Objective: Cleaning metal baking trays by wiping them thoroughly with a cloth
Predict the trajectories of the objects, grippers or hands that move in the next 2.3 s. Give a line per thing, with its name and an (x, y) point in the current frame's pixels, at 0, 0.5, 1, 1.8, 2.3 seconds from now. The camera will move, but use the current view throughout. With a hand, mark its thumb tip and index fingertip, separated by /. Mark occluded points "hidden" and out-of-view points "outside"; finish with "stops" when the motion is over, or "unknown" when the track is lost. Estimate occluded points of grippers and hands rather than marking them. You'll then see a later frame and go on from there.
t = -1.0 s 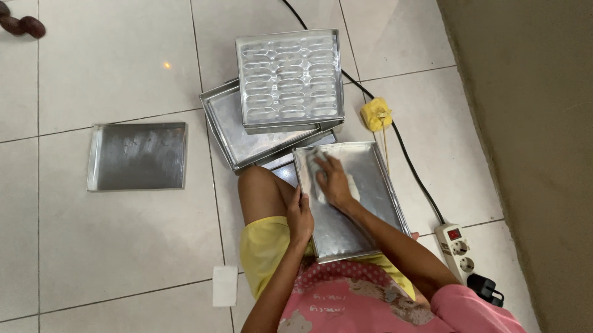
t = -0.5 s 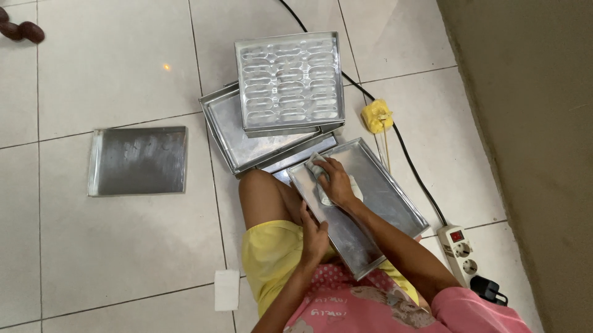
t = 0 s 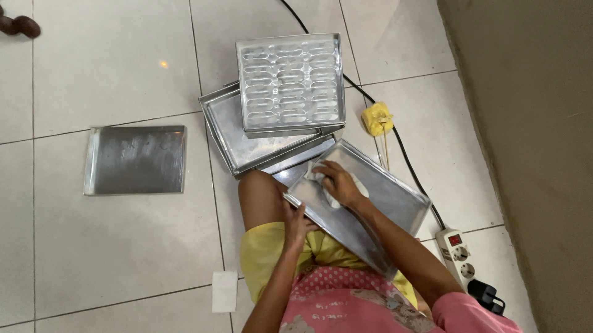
plain metal baking tray: (359, 204) (364, 201) (371, 197) (358, 203) (353, 206)
white wiping cloth: (337, 185) (335, 211) (338, 213) (324, 204) (334, 198)
left hand: (301, 202)/(283, 198) (306, 186)/(305, 188) (304, 195)/(311, 198) (302, 201)/(293, 198) (301, 190)/(291, 187)
right hand: (323, 178)/(313, 169) (321, 210)/(306, 199) (324, 212)/(316, 195) (308, 196)/(300, 182) (316, 196)/(311, 175)

